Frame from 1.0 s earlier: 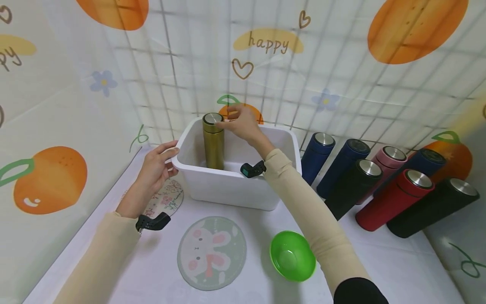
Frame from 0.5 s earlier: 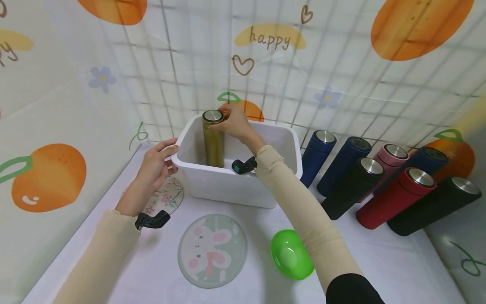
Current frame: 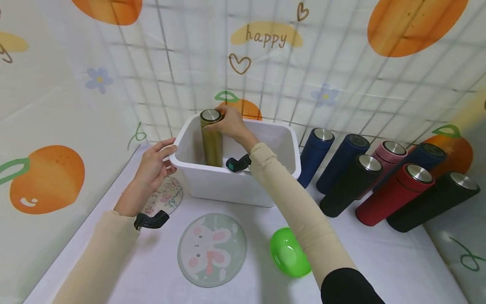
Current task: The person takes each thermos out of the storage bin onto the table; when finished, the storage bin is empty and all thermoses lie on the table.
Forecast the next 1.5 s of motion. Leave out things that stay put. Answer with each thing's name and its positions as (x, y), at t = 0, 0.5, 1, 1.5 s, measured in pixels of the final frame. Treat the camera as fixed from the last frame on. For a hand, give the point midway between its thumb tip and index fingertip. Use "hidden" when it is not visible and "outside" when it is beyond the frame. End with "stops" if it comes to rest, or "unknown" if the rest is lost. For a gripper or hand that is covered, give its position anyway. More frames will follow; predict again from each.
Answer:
gold thermos: (213, 139) (212, 140) (212, 133) (218, 118)
right hand: (207, 121) (206, 121) (207, 113) (218, 97)

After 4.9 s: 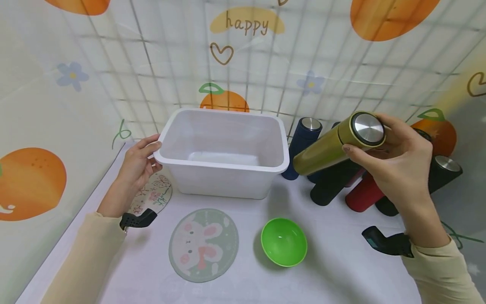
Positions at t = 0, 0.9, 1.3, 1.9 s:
gold thermos: (335, 146) (308, 171) (304, 171) (302, 170)
right hand: (355, 133) (317, 151) (314, 151) (309, 149)

